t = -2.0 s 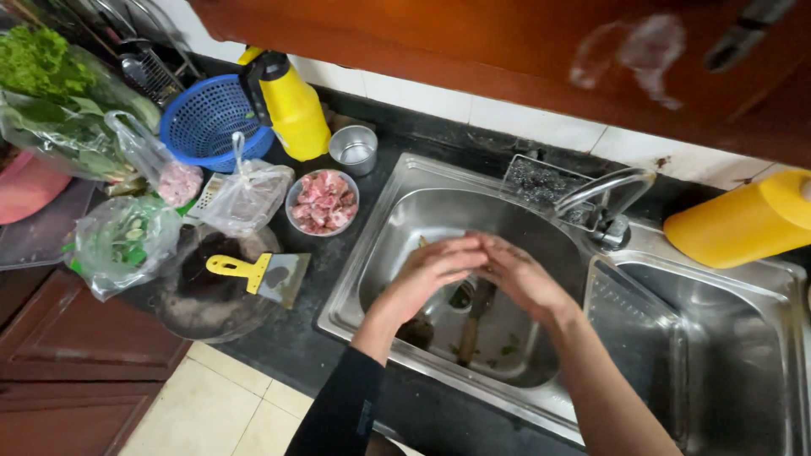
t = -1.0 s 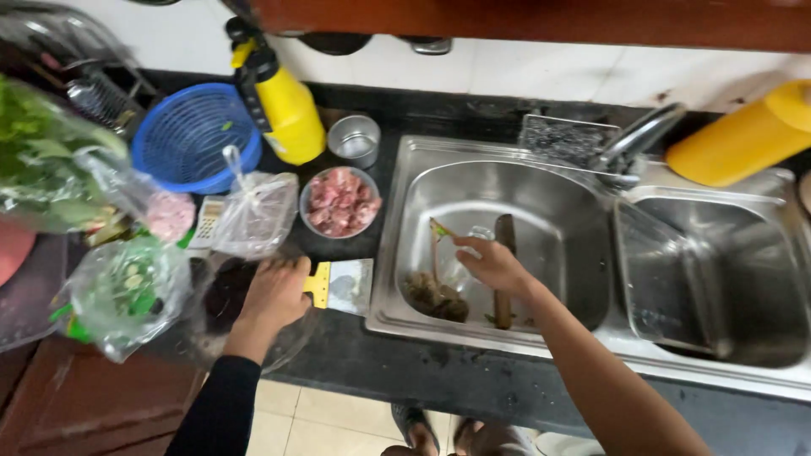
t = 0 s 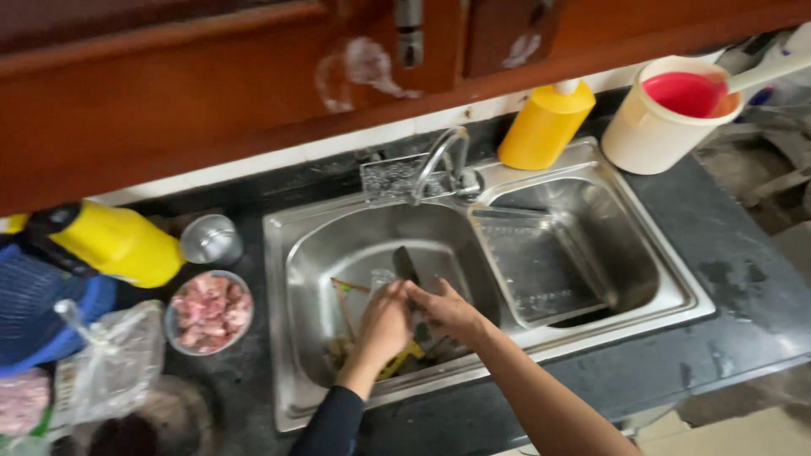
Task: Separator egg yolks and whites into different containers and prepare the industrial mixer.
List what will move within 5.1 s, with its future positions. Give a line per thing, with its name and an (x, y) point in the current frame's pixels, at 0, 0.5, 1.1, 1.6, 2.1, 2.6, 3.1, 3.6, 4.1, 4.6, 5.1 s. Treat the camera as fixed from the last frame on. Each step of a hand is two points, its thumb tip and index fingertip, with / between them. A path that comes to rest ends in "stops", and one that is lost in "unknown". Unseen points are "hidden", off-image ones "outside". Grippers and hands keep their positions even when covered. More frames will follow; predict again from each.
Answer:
left hand: (405, 314)/(410, 297) (398, 338)/(398, 338) (397, 333)/(412, 322) outside unknown
right hand: (413, 285)/(427, 285) (399, 293)/(402, 301) (477, 389)/(485, 357) outside unknown

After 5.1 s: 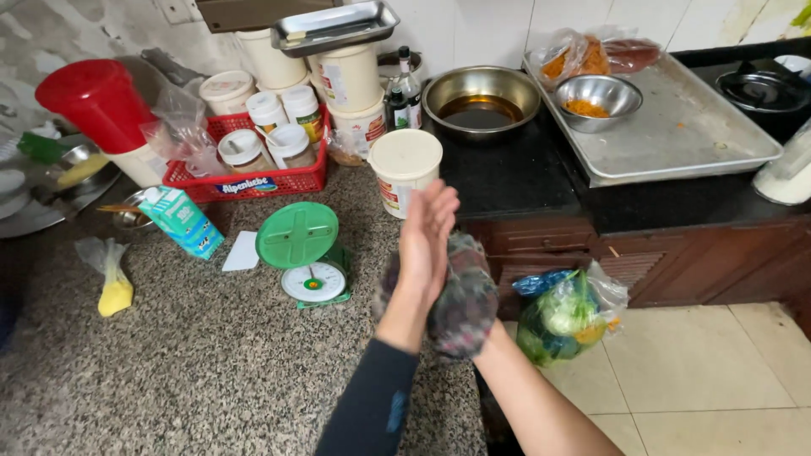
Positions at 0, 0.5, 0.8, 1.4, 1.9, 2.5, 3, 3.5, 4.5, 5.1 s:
dark striped patterned cloth: (459, 294) (455, 284) (463, 274) (473, 300) (418, 299) (415, 287) (367, 269) (352, 283) (549, 286) outside
left hand: (425, 198)/(451, 189) (473, 246)/(458, 227) (491, 290)/(476, 256) (451, 316)/(449, 308) (448, 310)/(432, 269) (379, 245)/(404, 231) (348, 250)/(364, 248) (298, 244)/(329, 252) (554, 283)/(565, 276) unknown
right hand: (449, 244)/(432, 248) (464, 259)/(446, 257) (478, 254)/(458, 258) (461, 253)/(442, 251) (402, 242)/(437, 265) (370, 235)/(380, 235) (416, 236)/(376, 286) (365, 288)/(345, 286) (635, 340)/(607, 338) unknown

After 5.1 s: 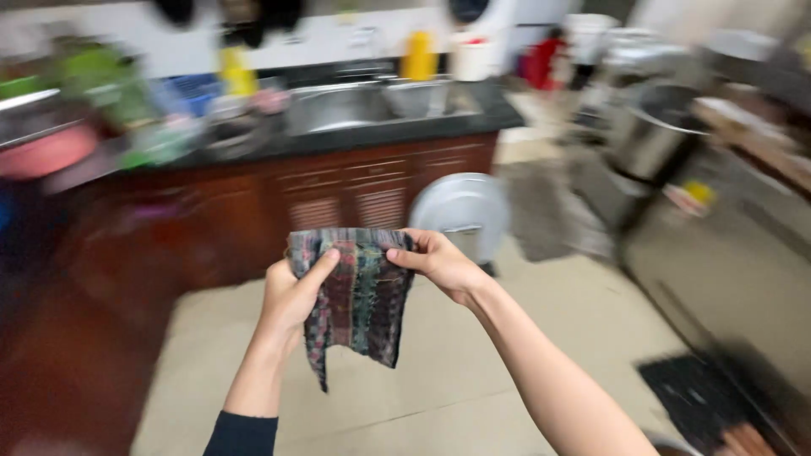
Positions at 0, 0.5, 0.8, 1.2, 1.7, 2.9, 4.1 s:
dark striped patterned cloth: (355, 294) (604, 177) (685, 137) outside outside outside hidden
left hand: (334, 255)/(338, 252) (571, 145)/(565, 147) (672, 91)/(677, 108) outside outside outside (638, 27)/(636, 21)
right hand: (389, 251)/(378, 244) (660, 147)/(654, 149) (770, 114)/(766, 111) outside outside outside (645, 20)/(632, 28)

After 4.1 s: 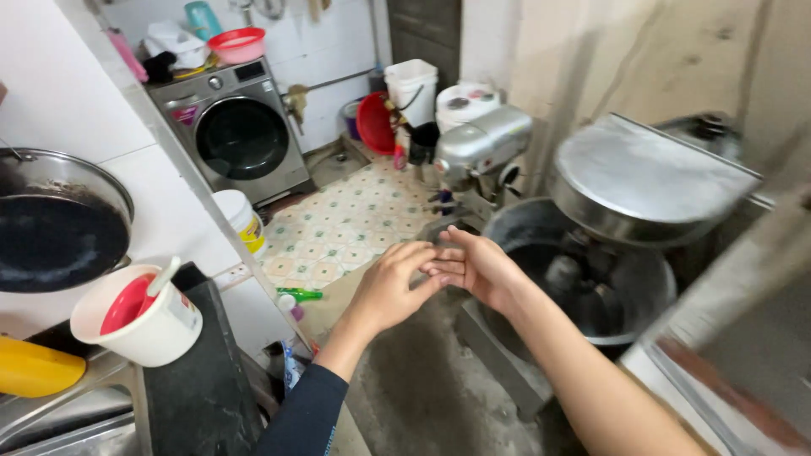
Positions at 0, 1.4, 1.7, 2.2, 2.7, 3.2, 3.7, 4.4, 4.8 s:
left hand: (441, 279)/(435, 250) outside outside outside outside outside outside outside outside
right hand: (457, 225)/(438, 235) outside outside outside outside outside outside outside outside

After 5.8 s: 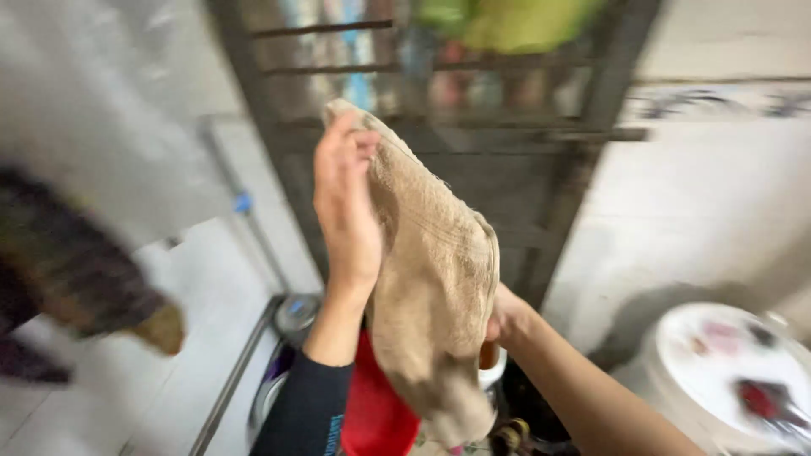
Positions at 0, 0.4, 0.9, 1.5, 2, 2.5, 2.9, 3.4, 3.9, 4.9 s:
beige towel: (428, 272) (768, 417) hidden hidden hidden hidden hidden hidden hidden hidden
left hand: (346, 157)/(359, 124) outside unknown
right hand: (441, 249)/(414, 263) outside/(806, 337) unknown

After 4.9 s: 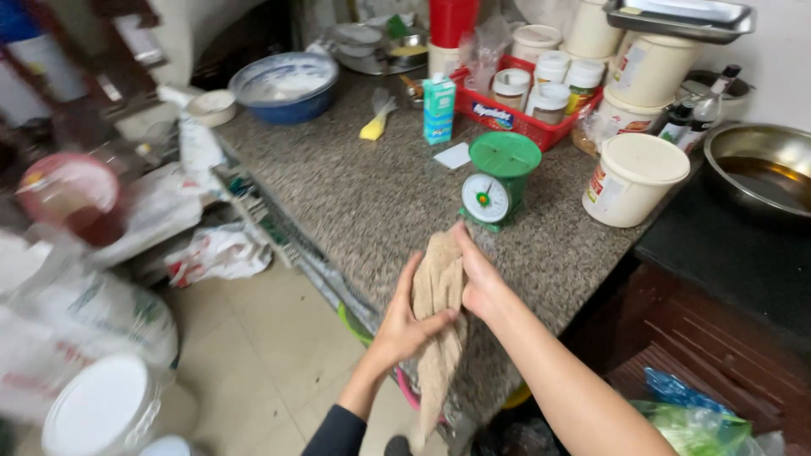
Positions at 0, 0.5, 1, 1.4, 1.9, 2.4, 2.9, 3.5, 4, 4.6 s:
beige towel: (438, 310) (509, 226) (530, 237) (515, 247) hidden hidden hidden hidden hidden hidden
left hand: (455, 317)/(419, 253) (511, 231)/(501, 218) (442, 236)/(437, 230) (361, 269)/(347, 247) outside outside outside outside outside unknown
right hand: (459, 223)/(439, 235) (512, 250)/(540, 246) (482, 264)/(503, 261) (354, 235)/(331, 257) outside outside outside outside outside unknown

